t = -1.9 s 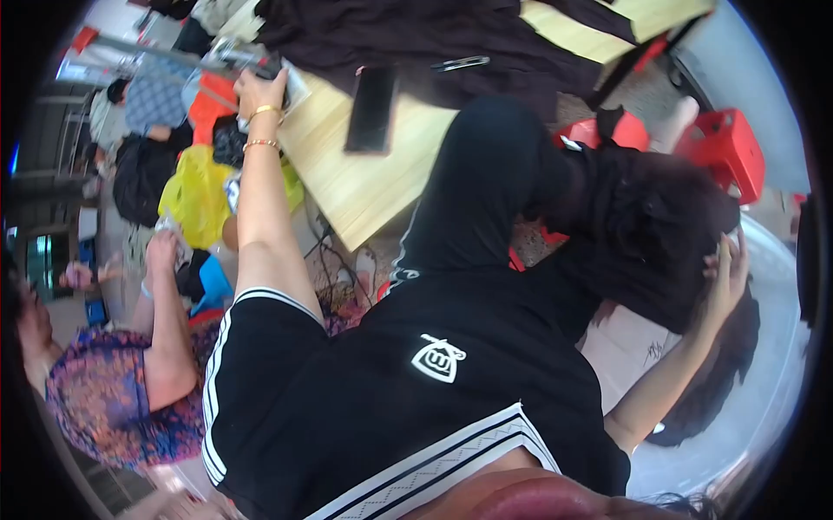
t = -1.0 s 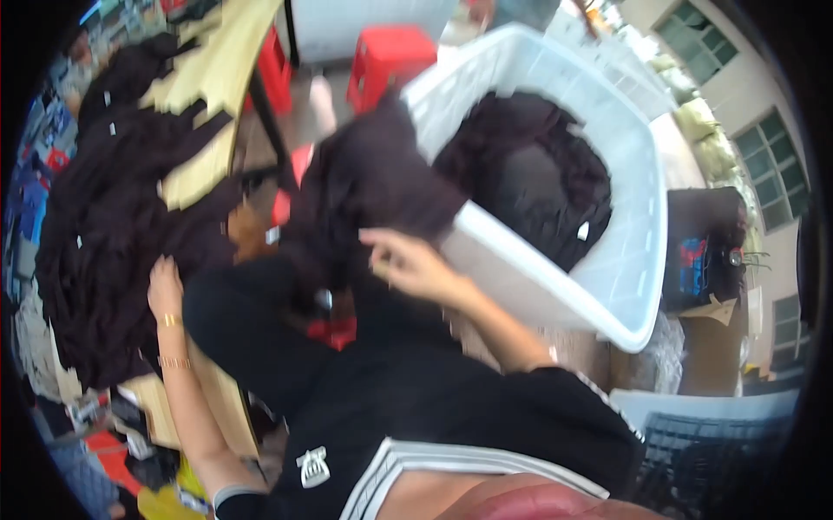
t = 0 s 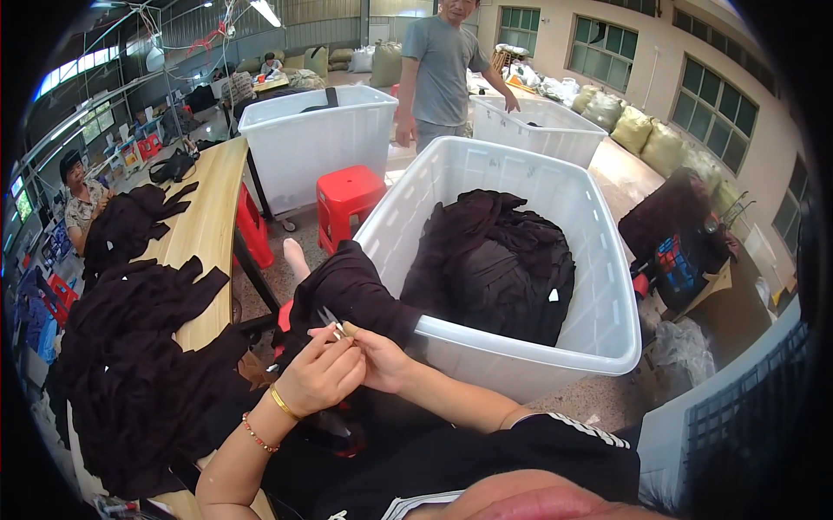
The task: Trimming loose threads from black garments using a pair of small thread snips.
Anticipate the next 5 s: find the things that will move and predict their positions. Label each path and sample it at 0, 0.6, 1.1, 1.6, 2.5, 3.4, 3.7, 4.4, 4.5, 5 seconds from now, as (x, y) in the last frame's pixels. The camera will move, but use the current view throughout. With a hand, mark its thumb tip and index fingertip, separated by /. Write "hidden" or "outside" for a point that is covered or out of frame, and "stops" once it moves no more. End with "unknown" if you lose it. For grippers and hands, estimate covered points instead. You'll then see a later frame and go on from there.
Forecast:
small thread snips: (333, 324) (400, 324) (463, 322) (412, 328) (378, 327) (379, 296) (379, 292) (371, 327) (370, 329) (368, 334)
black garment: (349, 296) (349, 296) (366, 339) (365, 327) (354, 346) (360, 342) (364, 340) (357, 341) stops
left hand: (353, 368)/(357, 361) (303, 327)/(310, 311) (320, 361)/(300, 343) (335, 319)/(338, 316) (324, 329)/(329, 316) (313, 345)/(320, 338) (326, 355)/(330, 348) (317, 343)/(322, 339) stops
right hand: (349, 324)/(316, 330) (384, 302)/(367, 293) (408, 337)/(415, 335) (381, 346)/(379, 327) (356, 333)/(347, 318) (358, 316)/(353, 303) (358, 315)/(353, 301) (347, 345)/(332, 331) (346, 345)/(333, 333) (346, 348)/(336, 337)

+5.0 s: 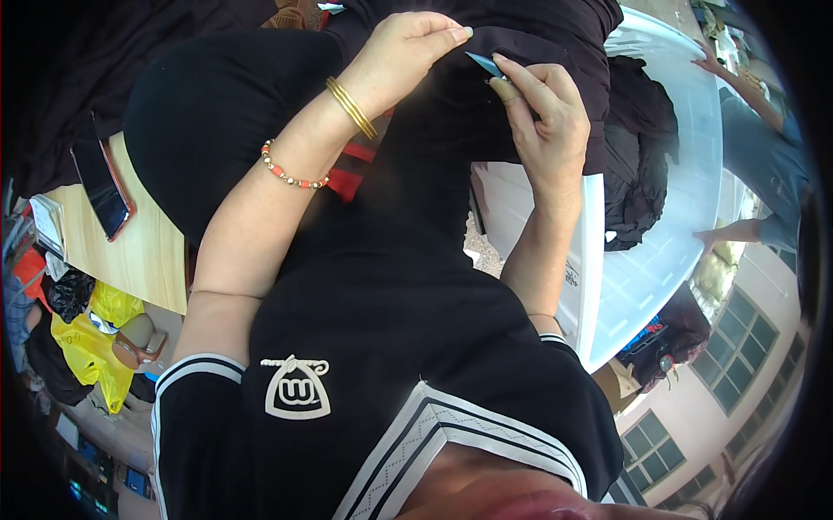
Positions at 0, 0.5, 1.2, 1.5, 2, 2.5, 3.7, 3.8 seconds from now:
small thread snips: (492, 68) (580, 133) (494, 139) (675, 208) (644, 182) (628, 169) (585, 189) (584, 184)
black garment: (488, 78) (493, 69) (457, 30) (495, 84) hidden hidden hidden hidden
black garment: hidden hidden hidden hidden (597, 123) (597, 123) (570, 106) (559, 95)
left hand: (463, 35)/(465, 37) (449, 34)/(453, 35) outside (451, 109)/outside unknown
right hand: (496, 84)/(502, 60) (564, 134)/(595, 123) (470, 127)/(494, 88) (623, 175)/(603, 145) (759, 200)/(764, 182) (620, 154)/(594, 126) (574, 161)/(568, 147) (568, 160)/(565, 145)

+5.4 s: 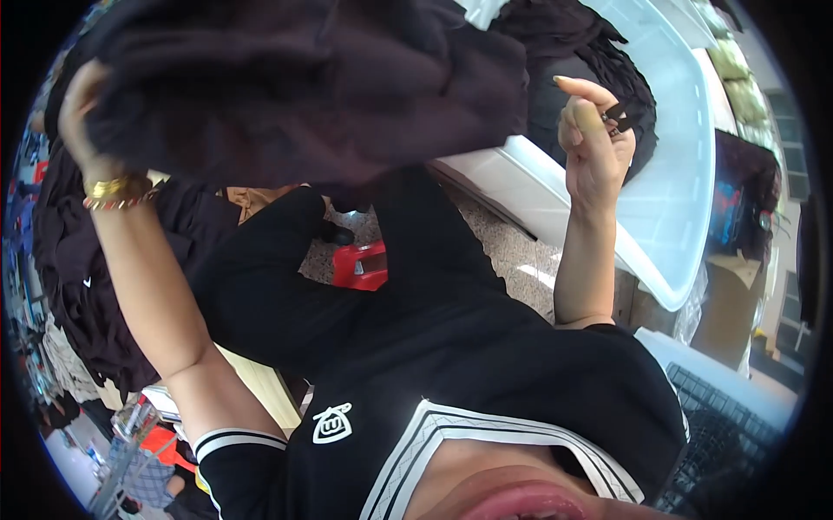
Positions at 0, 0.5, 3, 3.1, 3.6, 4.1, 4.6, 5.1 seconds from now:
small thread snips: (614, 120) hidden (442, 145) (422, 132) (439, 142) outside (425, 72) (414, 89)
black garment: (312, 91) (406, 118) (331, 88) (309, 81) (334, 106) (353, 94) (332, 119) (326, 123)
left hand: (116, 63)/(146, 36) (365, 143)/(351, 106) (372, 97)/(360, 99) (389, 110)/(377, 108) (379, 97)/(376, 105) (365, 19)/(380, 24) (368, 70)/(374, 65) (365, 80)/(374, 77)
right hand: (568, 108)/(563, 87) (509, 106)/(509, 80) (395, 178)/(408, 142) (374, 173)/(393, 122) (409, 147)/(418, 133) (527, 3)/(516, 10) (432, 86)/(412, 50) (423, 105)/(394, 74)

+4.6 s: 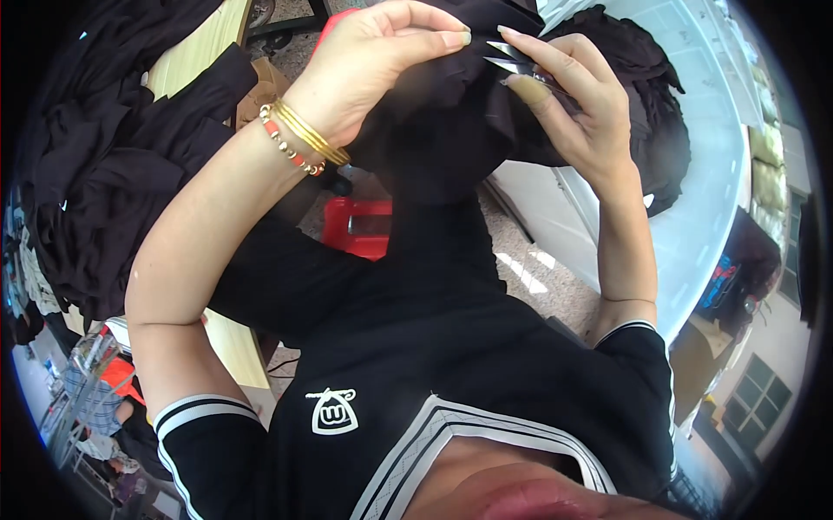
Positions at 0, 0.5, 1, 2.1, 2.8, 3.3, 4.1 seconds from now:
small thread snips: (521, 65) (501, 78) (572, 60) (505, 79) (593, 54) (529, 50) (493, 59)
black garment: (449, 110) (440, 122) (462, 126) (461, 128) (494, 112) (474, 114) (468, 105)
left hand: (456, 37)/(460, 31) (450, 47)/(460, 47) (466, 47)/(484, 45) (460, 75)/(472, 86) (445, 77)/(452, 72) (442, 63)/(453, 65) (455, 75)/(458, 68)
right hand: (520, 82)/(517, 35) (502, 98)/(486, 53) (540, 75)/(534, 60) (512, 98)/(496, 65) (555, 59)/(554, 59) (526, 75)/(523, 36) (507, 76)/(493, 49)

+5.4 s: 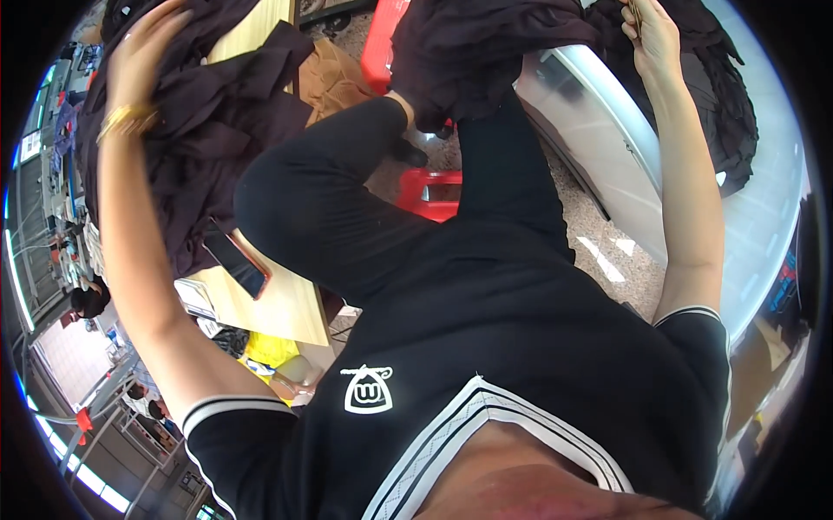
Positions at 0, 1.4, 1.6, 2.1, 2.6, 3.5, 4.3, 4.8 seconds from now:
small thread snips: (636, 18) outside (573, 13) outside outside (570, 5) outside outside
black garment: (482, 45) (463, 32) (468, 34) (514, 43) (503, 38) (490, 43) (529, 37) (498, 47)
left hand: (164, 37)/(170, 17) outside outside outside outside outside outside outside
right hand: outside (569, 3)/outside (518, 35)/(542, 5) (603, 11)/(586, 6) outside (563, 20)/outside (628, 6)/(629, 9) (565, 15)/outside

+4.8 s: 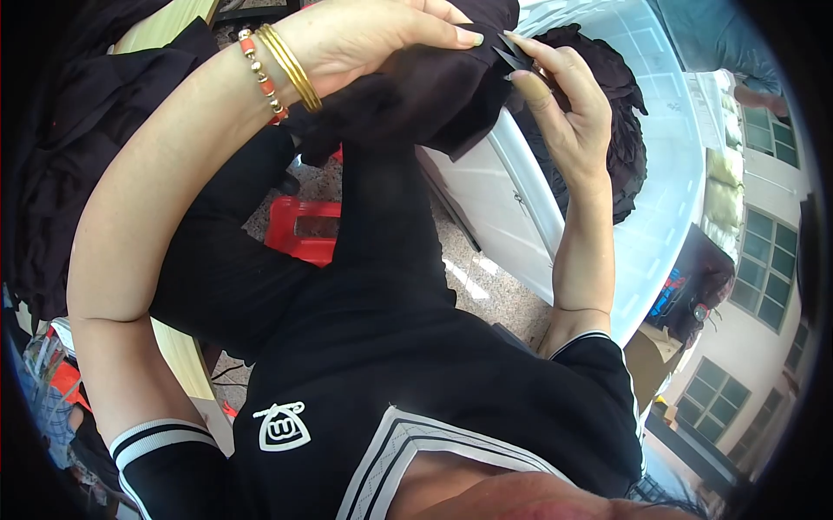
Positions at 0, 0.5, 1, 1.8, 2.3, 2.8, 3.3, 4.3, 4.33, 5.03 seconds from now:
small thread snips: (519, 58) (512, 66) (522, 70) (513, 69) (484, 64) hidden hidden hidden hidden (552, 60)
black garment: (423, 97) (424, 96) (426, 99) (429, 101) (415, 103) (417, 61) hidden (42, 157) stops
black garment: hidden hidden hidden hidden hidden hidden (379, 71) (390, 74) (388, 70) (437, 69)
left hand: (461, 35)/(473, 49) (461, 40)/(474, 52) (476, 45)/(481, 48) (452, 35)/(461, 46) (444, 39)/(452, 50) (278, 180)/(309, 118) unknown
right hand: (507, 81)/(513, 42) (499, 90)/(503, 50) (499, 87)/(499, 57) (499, 86)/(503, 46) (485, 85)/(485, 50) (571, 54)/(567, 36) (577, 50)/(568, 38) (529, 44)/(523, 43) (525, 46)/(520, 48) (511, 70)/(506, 43)

